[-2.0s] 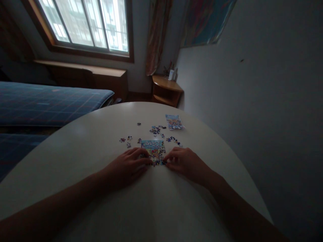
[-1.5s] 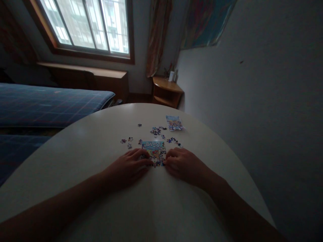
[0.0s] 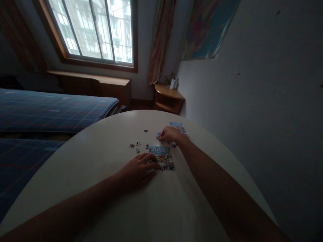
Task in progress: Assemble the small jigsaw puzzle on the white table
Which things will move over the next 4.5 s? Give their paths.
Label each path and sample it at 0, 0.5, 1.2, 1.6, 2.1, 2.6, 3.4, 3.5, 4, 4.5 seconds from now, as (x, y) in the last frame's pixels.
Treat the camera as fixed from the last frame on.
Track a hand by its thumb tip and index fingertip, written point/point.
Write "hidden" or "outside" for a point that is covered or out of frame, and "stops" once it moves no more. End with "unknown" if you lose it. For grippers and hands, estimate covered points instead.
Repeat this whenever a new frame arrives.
small colorful jigsaw piece: (160, 138) (161, 134) (168, 152) (168, 152) (168, 153) (167, 156) (159, 160) (159, 160) (159, 158) (165, 154)
right hand: (161, 141)/(161, 140) (162, 139)/(161, 137) (169, 154)/(166, 150) (167, 156)/(165, 152) (167, 157)/(165, 152) (169, 157)/(162, 153) (163, 161)/(160, 162) (163, 162)/(160, 162) (165, 158)/(161, 157) (171, 158)/(163, 152)

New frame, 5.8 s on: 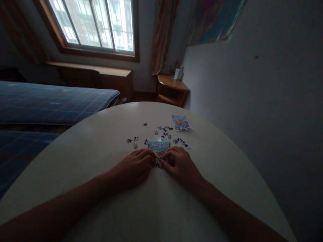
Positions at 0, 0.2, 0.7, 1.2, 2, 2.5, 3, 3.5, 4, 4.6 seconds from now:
right hand: (163, 162)/(162, 160) (164, 160)/(164, 159) (165, 158)/(166, 157) (165, 160)/(165, 158) (164, 159)/(163, 156) (163, 159)/(163, 156) (165, 153)/(167, 153) (160, 157)/(161, 157) (159, 158)/(160, 159) (169, 152)/(165, 150)

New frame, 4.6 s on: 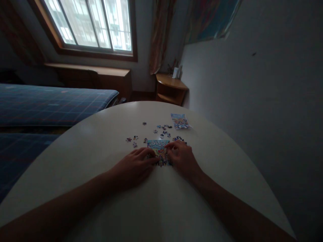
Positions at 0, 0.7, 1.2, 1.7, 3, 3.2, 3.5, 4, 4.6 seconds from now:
small colorful jigsaw piece: (166, 126) (166, 126) (166, 126) (166, 126) (167, 130) (166, 129) (164, 140) (172, 148) (171, 149)
right hand: (168, 150)/(165, 149) (162, 156)/(162, 147) (163, 155)/(162, 147) (170, 131)/(171, 131) (168, 132)/(168, 131) (168, 131)/(166, 129) (167, 144)/(163, 141) (171, 149)/(172, 147) (172, 147)/(173, 148)

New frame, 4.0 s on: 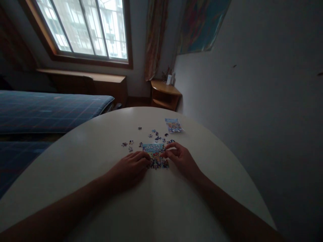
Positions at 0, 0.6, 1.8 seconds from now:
small colorful jigsaw piece: (165, 150) (164, 151) (150, 161)
right hand: (165, 151)/(165, 149) (165, 150)/(167, 151) (151, 165)/(154, 163)

